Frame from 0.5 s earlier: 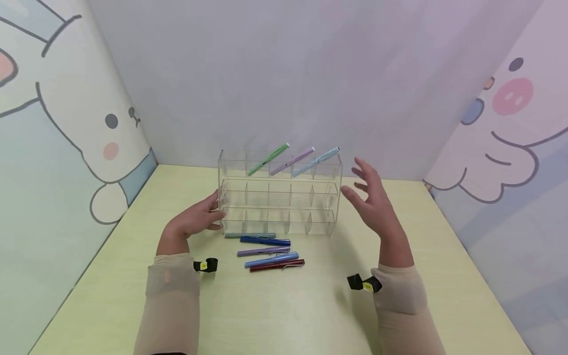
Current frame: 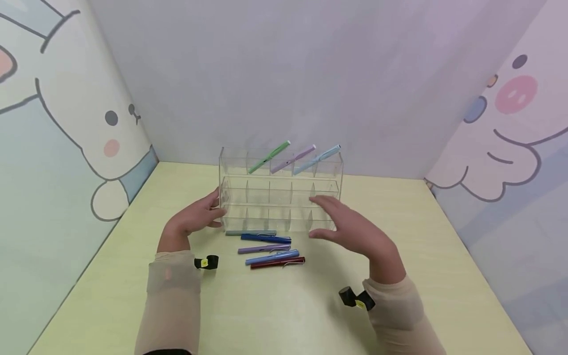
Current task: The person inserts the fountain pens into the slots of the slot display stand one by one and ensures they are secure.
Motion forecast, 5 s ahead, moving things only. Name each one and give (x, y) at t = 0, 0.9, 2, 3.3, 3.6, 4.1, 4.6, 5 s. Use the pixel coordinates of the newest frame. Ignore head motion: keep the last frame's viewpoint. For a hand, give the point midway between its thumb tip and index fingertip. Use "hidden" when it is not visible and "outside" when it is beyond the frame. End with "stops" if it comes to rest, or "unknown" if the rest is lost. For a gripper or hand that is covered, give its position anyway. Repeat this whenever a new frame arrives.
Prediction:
dark red fountain pen: (278, 263) (276, 263) (287, 255) (289, 231) (291, 198) (285, 170) (273, 183) (269, 185)
right hand: (310, 217) (295, 264) (304, 251) (285, 220) (293, 185) (293, 154) (282, 171) (278, 176)

